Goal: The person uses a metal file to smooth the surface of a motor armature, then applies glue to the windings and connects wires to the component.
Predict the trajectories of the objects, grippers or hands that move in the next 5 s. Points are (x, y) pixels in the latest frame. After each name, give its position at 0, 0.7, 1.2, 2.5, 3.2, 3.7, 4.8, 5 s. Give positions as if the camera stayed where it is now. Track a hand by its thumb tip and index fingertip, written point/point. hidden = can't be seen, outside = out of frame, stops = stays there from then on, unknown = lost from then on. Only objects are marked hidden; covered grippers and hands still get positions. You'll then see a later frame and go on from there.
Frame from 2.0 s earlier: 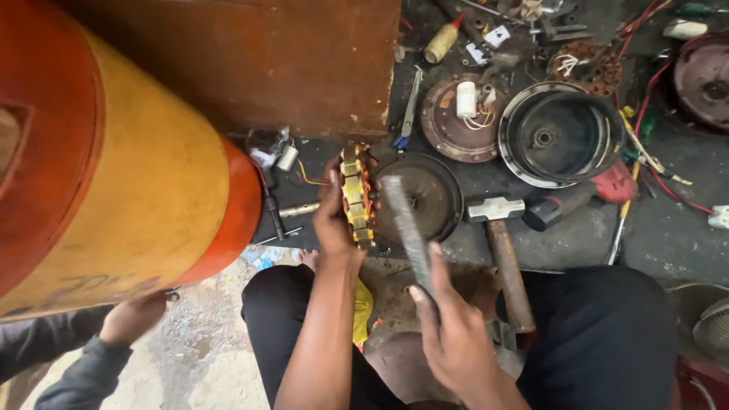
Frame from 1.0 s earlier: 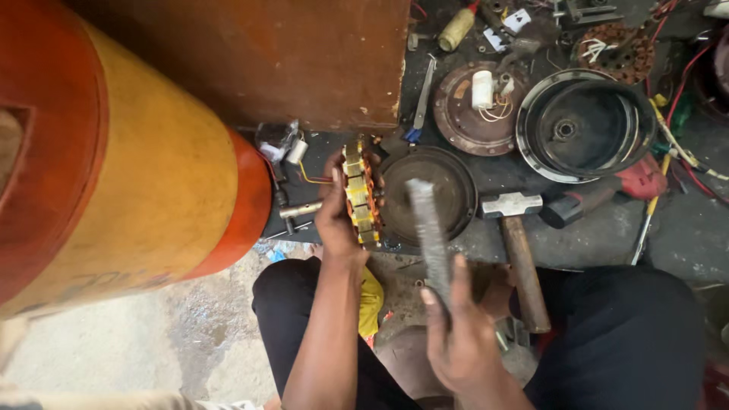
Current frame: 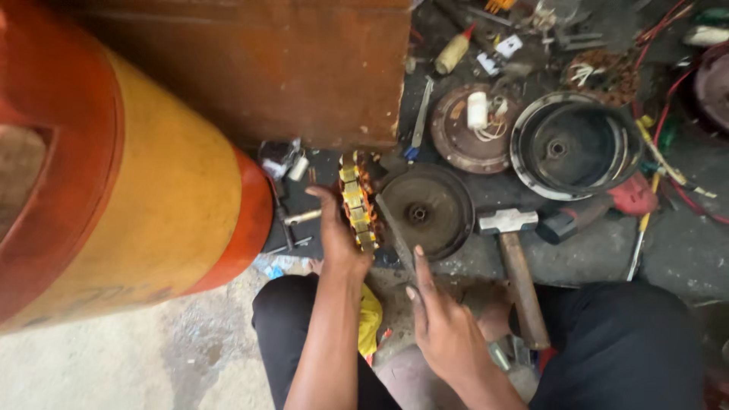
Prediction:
flat metal file with pale handle: (406, 257) (434, 256) (442, 260) (432, 270) (404, 267) (421, 272) (416, 257) (402, 257)
left hand: (304, 187)/(357, 168) (311, 184)/(356, 171) (338, 192)/(379, 185) (318, 190)/(342, 165) (314, 188)/(337, 159) (315, 185)/(337, 159) (303, 185)/(342, 171) (303, 185)/(343, 169)
right hand: (415, 304)/(424, 256) (427, 292)/(454, 248) (437, 297)/(459, 255) (428, 303)/(453, 261) (415, 313)/(420, 264) (423, 308)/(447, 269) (413, 294)/(431, 253) (413, 301)/(420, 254)

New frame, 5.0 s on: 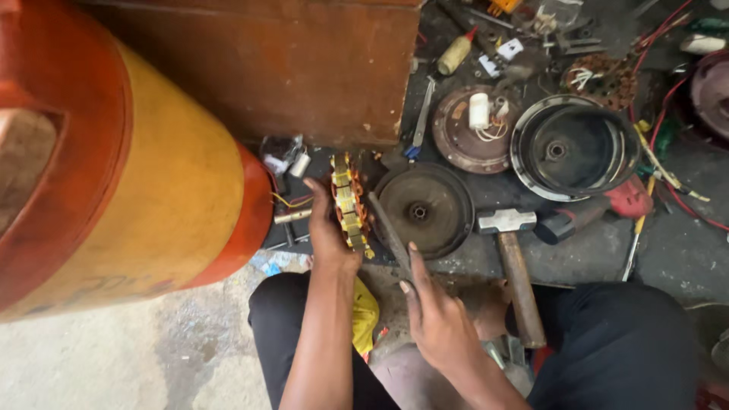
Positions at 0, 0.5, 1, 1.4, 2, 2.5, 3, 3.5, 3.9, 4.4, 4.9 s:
copper-wound motor armature: (350, 205) (354, 202) (381, 206) (365, 202) (358, 204) (354, 207) (351, 205) (352, 206) (351, 205) (372, 203) (374, 205)
flat metal file with pale handle: (401, 255) (449, 253) (446, 253) (435, 259) (416, 255) (403, 255) (428, 266) (411, 250) (425, 267) (448, 258) (439, 266)
left hand: (304, 182)/(344, 167) (328, 191)/(352, 173) (349, 175)/(386, 168) (332, 177)/(361, 169) (324, 184)/(355, 170) (321, 176)/(360, 164) (319, 181)/(347, 172) (322, 178)/(346, 173) (323, 179)/(344, 173) (345, 180)/(375, 177) (342, 178)/(383, 179)
right hand: (410, 299)/(419, 252) (440, 288)/(461, 249) (441, 293)/(463, 249) (429, 300)/(455, 262) (417, 296)/(433, 252) (418, 303)/(424, 255) (420, 293)/(450, 256) (414, 290)/(428, 247) (416, 288)/(442, 253) (439, 288)/(460, 250) (432, 298)/(456, 258)

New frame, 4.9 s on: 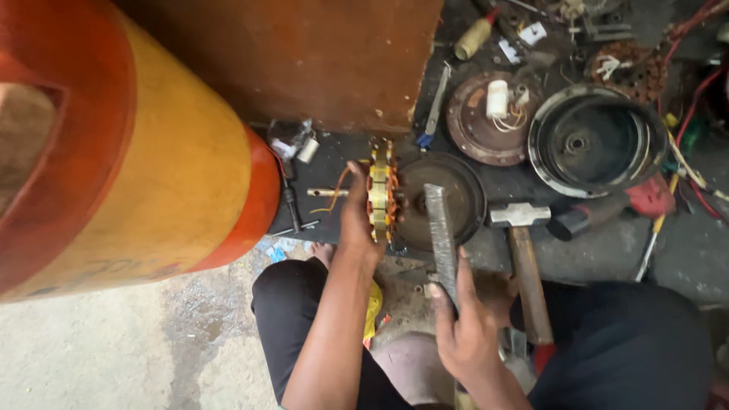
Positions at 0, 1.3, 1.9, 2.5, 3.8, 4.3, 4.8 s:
copper-wound motor armature: (382, 194) (365, 190) (360, 197) (359, 196) (372, 190) (366, 190) (365, 192)
flat metal file with pale handle: (445, 257) (425, 251) (423, 257) (421, 256) (443, 258) (424, 244) (415, 243)
left hand: (351, 165)/(392, 167) (325, 169)/(376, 164) (337, 175)/(376, 153) (326, 167)/(378, 153) (332, 169)/(372, 162) (326, 170)/(370, 166) (322, 165)/(365, 165)
right hand: (438, 290)/(463, 250) (419, 287)/(442, 246) (419, 296)/(439, 257) (417, 291)/(436, 251) (434, 286)/(460, 250) (423, 282)/(442, 238) (418, 283)/(433, 239)

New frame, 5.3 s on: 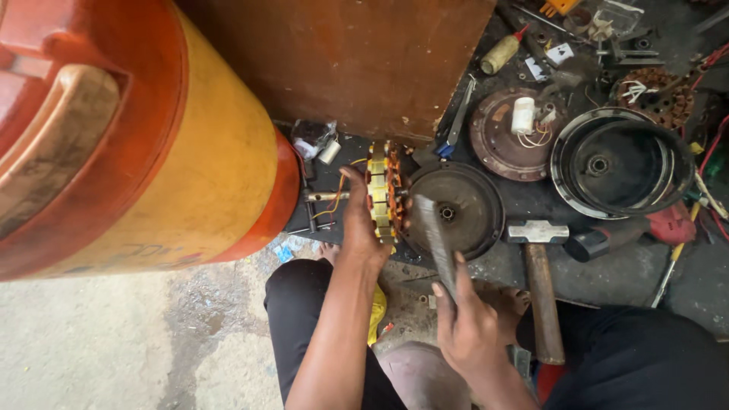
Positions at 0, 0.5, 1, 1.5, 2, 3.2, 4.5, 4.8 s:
copper-wound motor armature: (384, 195) (386, 193) (376, 199) (377, 207) (377, 205) (377, 210) (418, 205) (392, 199)
flat metal file with pale handle: (443, 262) (440, 258) (438, 266) (434, 273) (433, 274) (414, 229) (504, 259) (444, 264)
left hand: (342, 171)/(391, 171) (344, 172)/(399, 178) (359, 175)/(399, 165) (373, 178)/(422, 174) (379, 178)/(424, 171) (368, 163)/(418, 154) (380, 171)/(423, 178) (347, 179)/(389, 156)
right hand: (438, 287)/(459, 251) (435, 290)/(456, 253) (432, 300)/(453, 262) (430, 305)/(450, 267) (429, 307)/(448, 270) (395, 264)/(407, 211) (479, 291)/(502, 252) (441, 302)/(467, 260)

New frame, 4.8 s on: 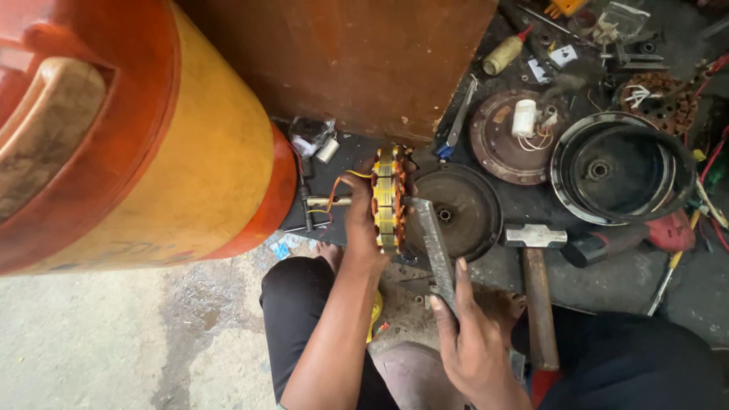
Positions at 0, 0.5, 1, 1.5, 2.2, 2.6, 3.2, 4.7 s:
copper-wound motor armature: (390, 199) (385, 203) (382, 204) (377, 204) (377, 201) (381, 202) (375, 208) (387, 199)
flat metal file with pale handle: (441, 266) (435, 268) (452, 283) (432, 269) (448, 278) (427, 261) (426, 265) (491, 272)
left hand: (345, 178)/(388, 155) (337, 181)/(385, 153) (336, 178)/(385, 152) (331, 181)/(377, 152) (331, 179)/(374, 154) (329, 181)/(369, 148) (325, 194)/(362, 150) (349, 177)/(386, 166)
right hand: (436, 304)/(463, 263) (429, 311)/(458, 270) (438, 309)/(469, 269) (425, 310)/(449, 266) (438, 303)/(468, 268) (423, 307)/(441, 260) (421, 310)/(441, 265) (467, 305)/(489, 266)

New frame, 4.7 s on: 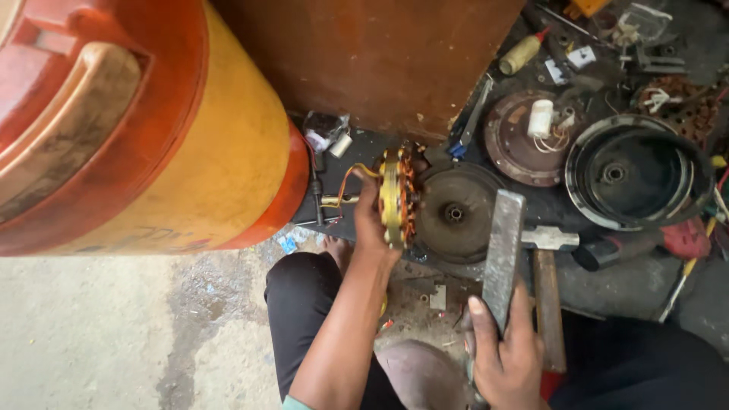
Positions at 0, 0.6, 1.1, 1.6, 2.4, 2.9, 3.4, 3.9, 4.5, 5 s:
copper-wound motor armature: (398, 197) (424, 206) (398, 200) (397, 199) (392, 205) (389, 207) (397, 209) (402, 196) (411, 204) (401, 200)
flat metal file with pale handle: (500, 273) (479, 275) (443, 265) (467, 284) (459, 270) (440, 263) (436, 269) (684, 282) (685, 287) (718, 284)
left hand: (360, 174)/(397, 164) (389, 171)/(428, 175) (355, 166)/(406, 156) (355, 174)/(402, 161) (349, 193)/(389, 144) (344, 194)/(381, 144) (356, 189)/(391, 147) (372, 161)/(413, 169) (385, 163)/(411, 175) (371, 161)/(402, 167)
right hand: (475, 305)/(498, 267) (460, 309)/(493, 268) (438, 311)/(464, 272) (450, 304)/(487, 270) (443, 308)/(476, 265) (427, 306)/(450, 260) (431, 309)/(450, 262) (640, 257)/(702, 221) (677, 249)/(708, 265) (662, 196)/(714, 175)

